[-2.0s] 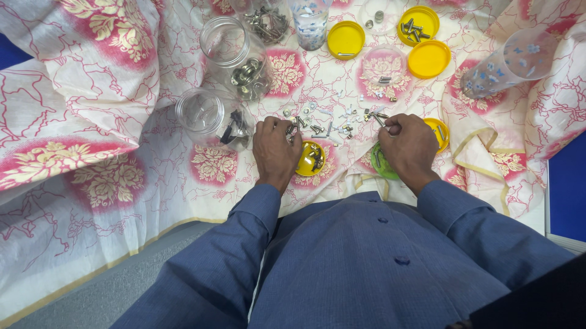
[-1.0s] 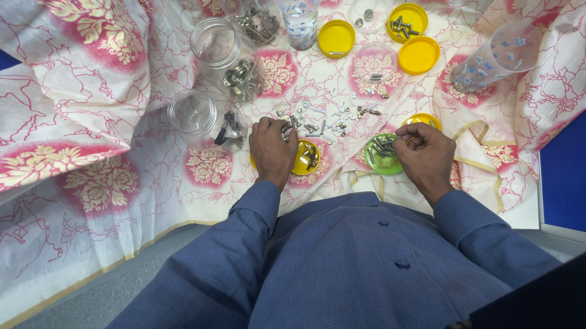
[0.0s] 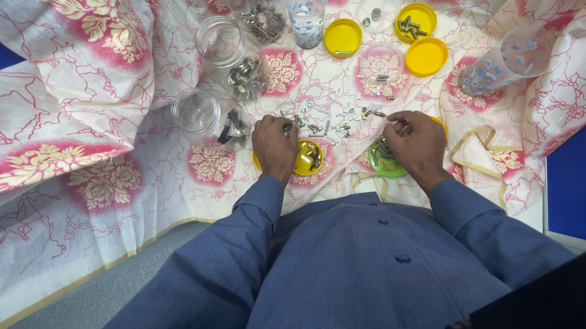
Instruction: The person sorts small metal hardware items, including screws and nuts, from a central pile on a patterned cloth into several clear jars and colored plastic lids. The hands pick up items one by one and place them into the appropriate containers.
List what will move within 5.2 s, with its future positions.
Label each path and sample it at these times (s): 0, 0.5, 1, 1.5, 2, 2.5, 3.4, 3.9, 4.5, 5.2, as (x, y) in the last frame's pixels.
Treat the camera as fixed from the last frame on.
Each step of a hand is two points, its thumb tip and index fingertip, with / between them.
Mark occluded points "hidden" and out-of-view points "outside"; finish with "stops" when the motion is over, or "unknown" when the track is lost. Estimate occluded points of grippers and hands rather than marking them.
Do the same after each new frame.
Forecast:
dark metal screw: (379, 114) (376, 114) (379, 109) (382, 102) (353, 116) (313, 149) hidden hidden hidden hidden
small metal fastener: hidden hidden (288, 126) (296, 113) (303, 106) (301, 100) (294, 8) hidden hidden hidden
left hand: (296, 128)/(289, 125) (295, 128)/(289, 124) (294, 124)/(291, 121) (294, 112)/(291, 114) (300, 105)/(301, 101) (301, 103)/(300, 98) (292, 14)/(286, 9) unknown
right hand: (388, 128)/(391, 119) (381, 121)/(383, 113) (384, 112)/(386, 108) (385, 107)/(379, 108) (358, 124)/(357, 119) (321, 155)/(320, 147) (324, 143)/(323, 133) (329, 133)/(328, 118) (323, 132)/(325, 125) (329, 133)/(334, 129)

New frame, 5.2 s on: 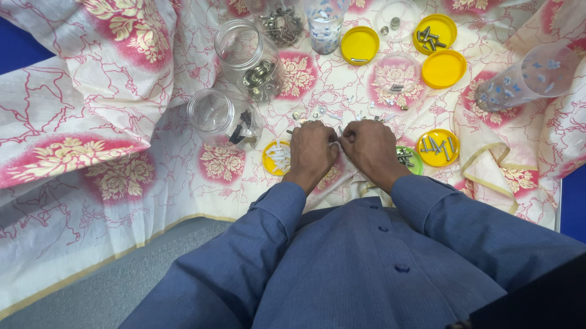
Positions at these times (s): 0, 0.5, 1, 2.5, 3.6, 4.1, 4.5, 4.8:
long silver screw: hidden (357, 126) (421, 133) hidden hidden hidden hidden hidden
long silver screw: hidden hidden hidden (374, 123) (431, 128) hidden hidden hidden
left hand: (335, 146)/(333, 140) (329, 145)/(333, 141) (333, 143)/(332, 143) (373, 118)/(375, 113) (333, 130)/(336, 117) (351, 134)/(358, 118) (356, 131)/(362, 116) (355, 126)/(355, 125)
right hand: (342, 140)/(347, 137) (361, 134)/(366, 133) (418, 141)/(429, 142) (369, 131)/(375, 127) (430, 128)/(437, 127) (427, 130)/(436, 128) (427, 132)/(432, 134) (428, 135)/(433, 138)

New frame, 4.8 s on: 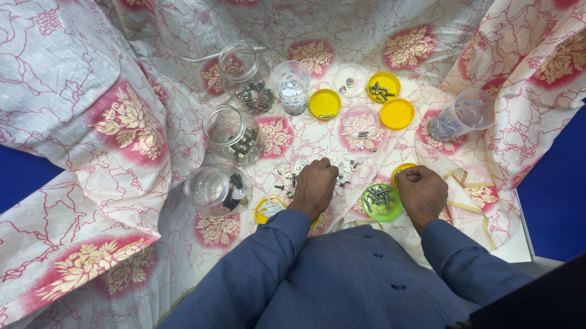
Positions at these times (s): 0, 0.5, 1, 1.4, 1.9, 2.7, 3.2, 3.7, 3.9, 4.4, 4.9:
small white piece: hidden hidden (328, 170) (334, 174) (336, 172) (297, 88) hidden hidden hidden hidden hidden
short metal screw: hidden hidden hidden hidden hidden hidden hidden hidden hidden (301, 176) (319, 166)
left hand: (335, 179)/(334, 177) (326, 182)/(332, 180) (326, 172)/(325, 167) (330, 173)/(330, 170) (333, 172)/(332, 170) (299, 93)/(293, 86) (304, 137)/(298, 129) (300, 186)/(292, 175) (301, 186)/(294, 177) (300, 180)/(299, 178) (318, 159)/(319, 154)
right hand: (400, 174)/(405, 175) (397, 174)/(401, 173) (373, 174)/(374, 163) (341, 184)/(340, 171) (339, 178)/(339, 172) (343, 182)/(341, 174) (342, 182)/(342, 175) (342, 182)/(342, 175) (343, 182)/(343, 175) (341, 183)/(342, 175) (334, 178)/(334, 168)

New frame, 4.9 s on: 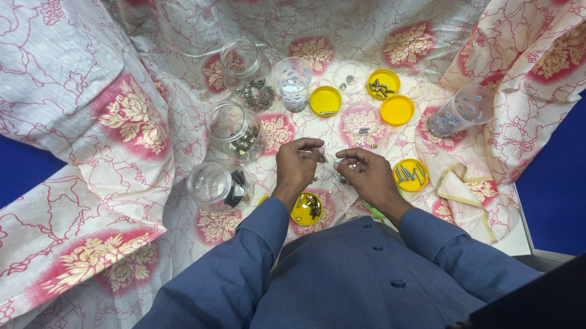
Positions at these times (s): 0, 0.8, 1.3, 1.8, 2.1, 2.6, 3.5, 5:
short metal screw: (323, 157) (327, 140) (273, 74) (243, 54) hidden hidden hidden hidden
left hand: (322, 150)/(323, 145) (328, 141)/(325, 136) (273, 80)/(270, 72) (242, 60)/(239, 52) (244, 64)/(239, 57) (307, 114)/(304, 105) (321, 188)/(323, 174) (317, 182)/(316, 174)
right hand: (338, 169)/(338, 159) (341, 165)/(340, 157) (337, 180)/(337, 165) (331, 189)/(329, 166) (323, 199)/(318, 168) (322, 194)/(321, 157) (335, 182)/(327, 173) (337, 180)/(337, 170)

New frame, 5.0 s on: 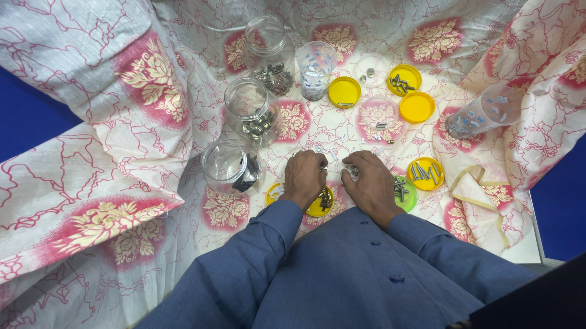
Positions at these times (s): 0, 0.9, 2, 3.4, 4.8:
small metal nut: hidden (327, 159) (333, 155) (336, 129) (372, 113)
left hand: (324, 173)/(324, 165) (328, 163)/(326, 158) (334, 157)/(334, 152) (337, 132)/(335, 123) (370, 117)/(369, 109)
right hand: (345, 172)/(346, 162) (346, 180)/(346, 164) (347, 180)/(347, 164) (348, 185)/(346, 167) (373, 158)/(382, 143)

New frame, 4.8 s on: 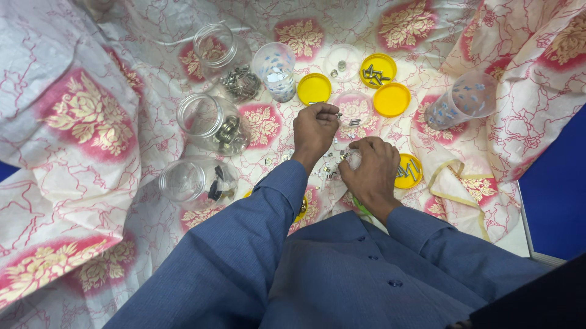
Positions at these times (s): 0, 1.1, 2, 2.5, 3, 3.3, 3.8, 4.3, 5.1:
left hand: (338, 120)/(336, 112) (336, 121)/(333, 113) (325, 183)/(315, 163) (324, 185)/(312, 163) (323, 183)/(312, 164) (323, 183)/(312, 164) (321, 178)/(311, 159) (324, 161)/(316, 142) (330, 156)/(328, 145)
right hand: (344, 164)/(352, 147) (347, 154)/(352, 136) (348, 170)/(346, 146) (362, 168)/(369, 145) (409, 180)/(403, 166) (431, 192)/(428, 176) (413, 177)/(410, 164) (346, 162)/(346, 141) (338, 151)/(333, 142)

